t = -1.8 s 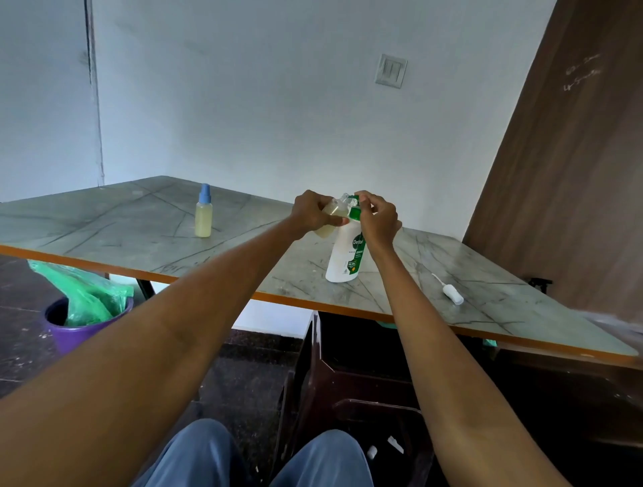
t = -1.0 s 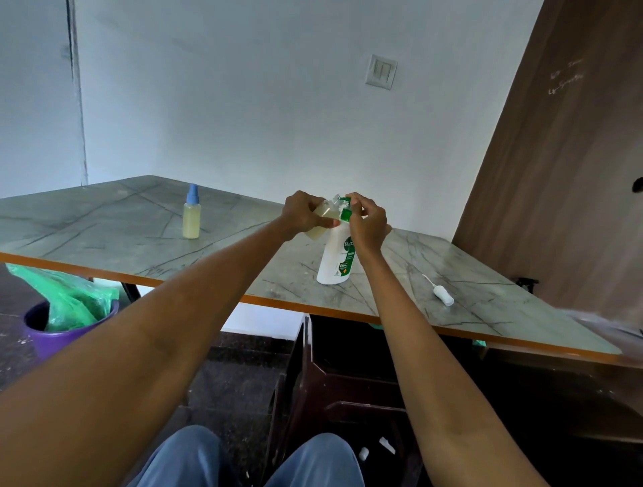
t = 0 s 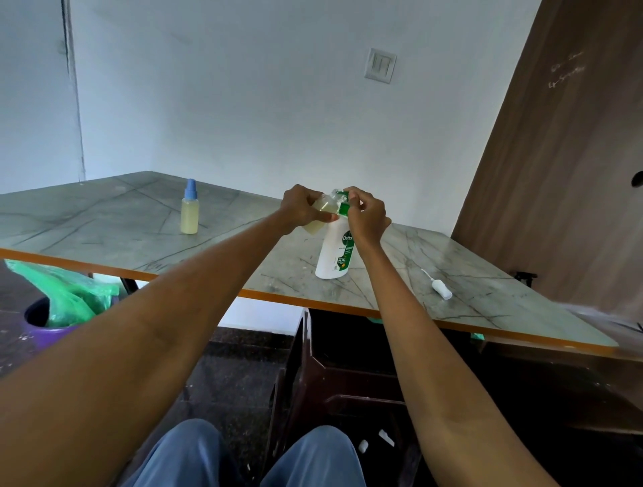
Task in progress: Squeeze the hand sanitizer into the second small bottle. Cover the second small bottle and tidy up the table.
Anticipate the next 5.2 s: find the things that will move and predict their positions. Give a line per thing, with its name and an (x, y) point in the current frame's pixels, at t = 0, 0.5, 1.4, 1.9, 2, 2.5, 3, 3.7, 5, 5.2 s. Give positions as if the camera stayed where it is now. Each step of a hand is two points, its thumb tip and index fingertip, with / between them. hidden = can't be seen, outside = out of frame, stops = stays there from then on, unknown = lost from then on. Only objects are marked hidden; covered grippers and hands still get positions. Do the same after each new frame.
small clear bottle: (321, 211) (321, 211) (322, 211) (322, 212) (321, 212) (301, 253) (301, 252) (297, 247) (266, 244) (265, 244)
white spray cap with tube: (440, 288) (440, 288) (440, 288) (440, 288) (440, 288) (440, 288) (440, 288) (428, 264) (297, 176) (286, 190)
left hand: (340, 217)/(327, 201) (338, 216)/(326, 203) (339, 215)/(326, 202) (338, 215)/(325, 202) (337, 216)/(323, 204) (313, 255)/(296, 240) (312, 254)/(293, 238) (307, 248)/(287, 236) (271, 254)/(258, 235) (271, 254)/(258, 236)
right hand: (355, 195)/(344, 191) (355, 195)/(345, 190) (354, 196)/(345, 192) (355, 192)/(347, 188) (352, 188)/(345, 184) (376, 213)/(370, 212) (404, 261)/(400, 246) (430, 265)/(433, 257) (295, 183)/(288, 172) (288, 195)/(282, 186)

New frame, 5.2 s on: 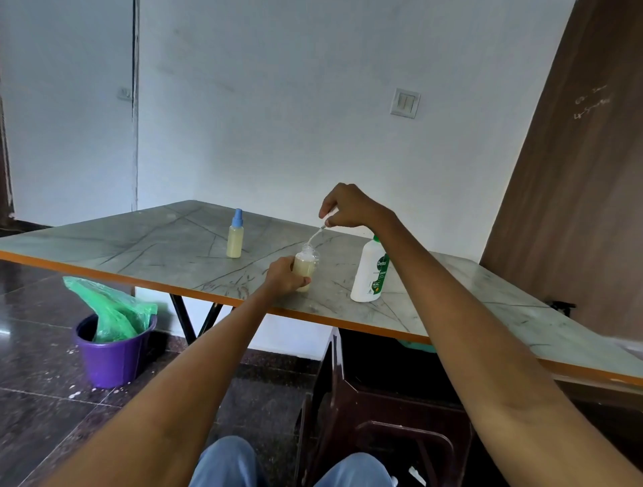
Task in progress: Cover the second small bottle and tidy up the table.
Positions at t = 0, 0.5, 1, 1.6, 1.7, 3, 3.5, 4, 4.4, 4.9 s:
small clear bottle: (303, 268) (304, 268) (304, 270) (305, 268) (304, 269) (304, 269) (304, 269) (303, 269) (302, 265) (287, 249)
white spray cap with tube: (328, 220) (327, 213) (309, 241) (309, 244) (307, 243) (309, 239) (309, 239) (308, 240) (306, 234) (292, 223)
left hand: (309, 278)/(296, 261) (309, 279)/(296, 261) (309, 279)/(296, 260) (309, 279)/(295, 262) (309, 279)/(296, 262) (308, 280)/(294, 261) (307, 281)/(294, 264) (307, 280)/(295, 265) (284, 255)/(265, 231) (245, 248)/(224, 239)
right hand: (329, 224)/(322, 216) (327, 220)/(320, 213) (308, 252)/(304, 243) (308, 238)/(303, 233) (297, 232)/(309, 233) (298, 246)/(312, 226) (307, 251)/(308, 227) (302, 248)/(306, 237) (295, 246)/(303, 241) (282, 232)/(294, 235)

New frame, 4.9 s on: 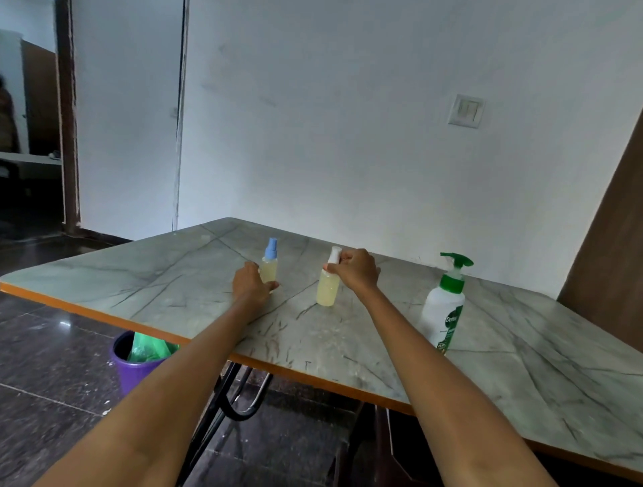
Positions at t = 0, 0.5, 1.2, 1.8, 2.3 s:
white and green Dettol pump bottle: (441, 315) (441, 315) (441, 315) (441, 315) (416, 307)
small spray bottle with blue cap: (268, 265) (284, 266) stops
left hand: (278, 283)/(256, 271) (288, 283)/(276, 270) (286, 272)/(265, 255) (408, 305)/(389, 278) (409, 318)/(400, 301)
right hand: (323, 265)/(336, 270) (321, 264)/(337, 268) (326, 228)/(340, 225) (496, 291)/(501, 260) (424, 318)/(429, 296)

